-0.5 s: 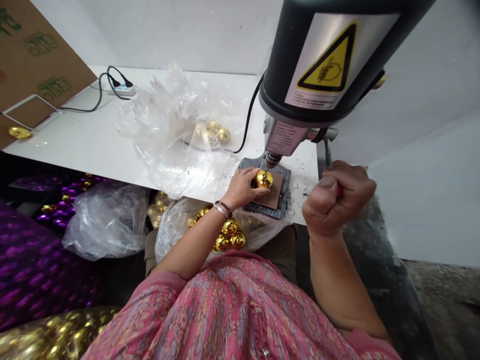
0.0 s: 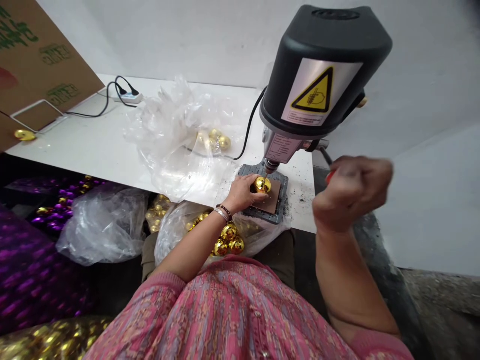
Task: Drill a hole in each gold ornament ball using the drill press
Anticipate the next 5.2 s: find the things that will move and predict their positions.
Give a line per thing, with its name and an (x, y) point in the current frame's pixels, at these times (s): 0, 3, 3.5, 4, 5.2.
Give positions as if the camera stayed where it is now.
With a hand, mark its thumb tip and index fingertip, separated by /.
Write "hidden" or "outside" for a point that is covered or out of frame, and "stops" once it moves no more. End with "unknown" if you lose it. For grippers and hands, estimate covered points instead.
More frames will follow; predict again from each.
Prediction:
gold ornament ball: hidden (242, 188) (255, 183) (261, 186) (264, 186)
drill press lever with red knob: (332, 175) hidden (371, 92) hidden (322, 177)
left hand: (263, 196)/(263, 181) (240, 183)/(242, 176) (258, 193)/(256, 178) (259, 195)/(263, 178) (261, 196)/(265, 181)

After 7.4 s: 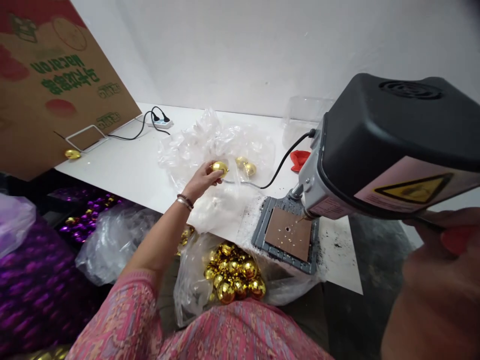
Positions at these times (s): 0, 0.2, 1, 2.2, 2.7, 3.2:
gold ornament ball: (220, 169) (226, 190) (282, 218) (290, 224) stops
drill press lever with red knob: hidden (446, 230) (447, 187) (455, 260) (398, 267) (381, 250)
left hand: (225, 169)/(222, 165) (222, 191)/(229, 181) (292, 225)/(286, 213) (294, 236)/(294, 214) (292, 236)/(294, 217) (293, 236)/(294, 219)

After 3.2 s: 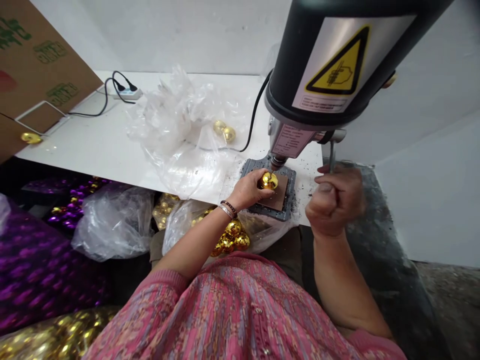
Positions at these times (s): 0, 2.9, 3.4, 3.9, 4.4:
gold ornament ball: hidden hidden (180, 177) (208, 189) (235, 196)
drill press lever with red knob: (331, 178) (371, 179) (361, 167) (352, 165) (354, 162)
left hand: (270, 192)/(271, 177) (213, 153)/(209, 148) (188, 172)/(183, 163) (205, 186)/(210, 176) (244, 208)/(238, 187)
right hand: (324, 185)/(315, 183) (359, 167)/(355, 172) (369, 157)/(341, 160) (371, 153)/(343, 159) (372, 146)/(345, 158)

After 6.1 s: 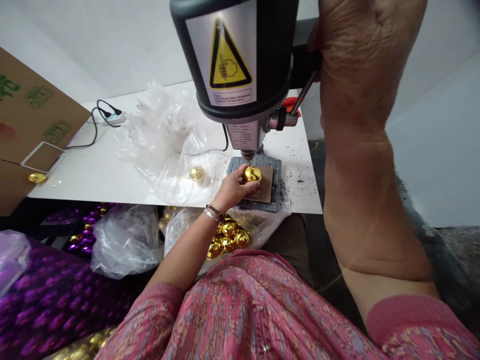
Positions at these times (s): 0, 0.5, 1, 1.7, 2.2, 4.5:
gold ornament ball: (197, 174) (197, 174) (197, 174) (197, 174) (198, 178) (252, 175)
drill press lever with red knob: (315, 50) (312, 157) (297, 176) (327, 107) (321, 115) (317, 58)
left hand: (257, 183)/(252, 165) (258, 184)/(253, 166) (258, 184)/(254, 169) (214, 227)/(212, 206) (196, 176)/(198, 177) (257, 185)/(254, 169)
right hand: outside/(341, 12) (294, 152)/(290, 152) (286, 171)/(285, 170) (326, 68)/(326, 97) (329, 88)/(322, 105) outside/(309, 32)

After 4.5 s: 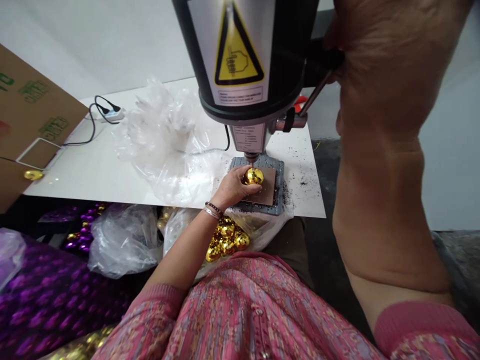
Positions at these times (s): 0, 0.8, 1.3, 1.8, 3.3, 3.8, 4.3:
gold ornament ball: (253, 177) (256, 177) (257, 178) (243, 187) (193, 249) (184, 244) (184, 233)
drill press lever with red knob: (331, 55) (314, 177) (309, 180) (336, 69) (370, 47) (369, 51) hidden
left hand: (259, 188)/(256, 171) (261, 188)/(257, 173) (262, 187)/(257, 173) (249, 197)/(246, 180) (198, 262)/(197, 230) (191, 251)/(192, 225) (194, 243)/(183, 219)
right hand: outside/(325, 25) (298, 173)/(297, 168) (294, 170)/(300, 176) outside/(327, 43) (323, 55)/(321, 80) (332, 60)/(338, 72) (230, 238)/(239, 233)

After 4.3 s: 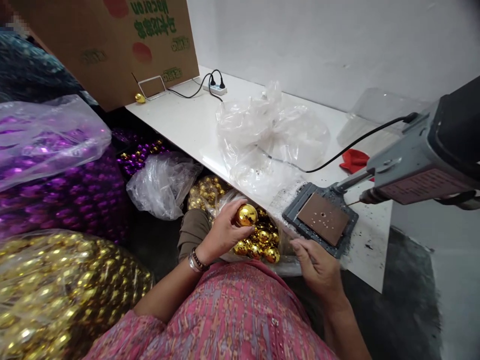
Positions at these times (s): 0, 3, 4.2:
clear plastic bag: (269, 138) (231, 195) (238, 202)
left hand: (250, 229)/(249, 203) (193, 207)/(199, 180) (198, 203)/(194, 205)
right hand: (294, 248)/(290, 248) (196, 212)/(203, 198) (200, 204)/(208, 200)

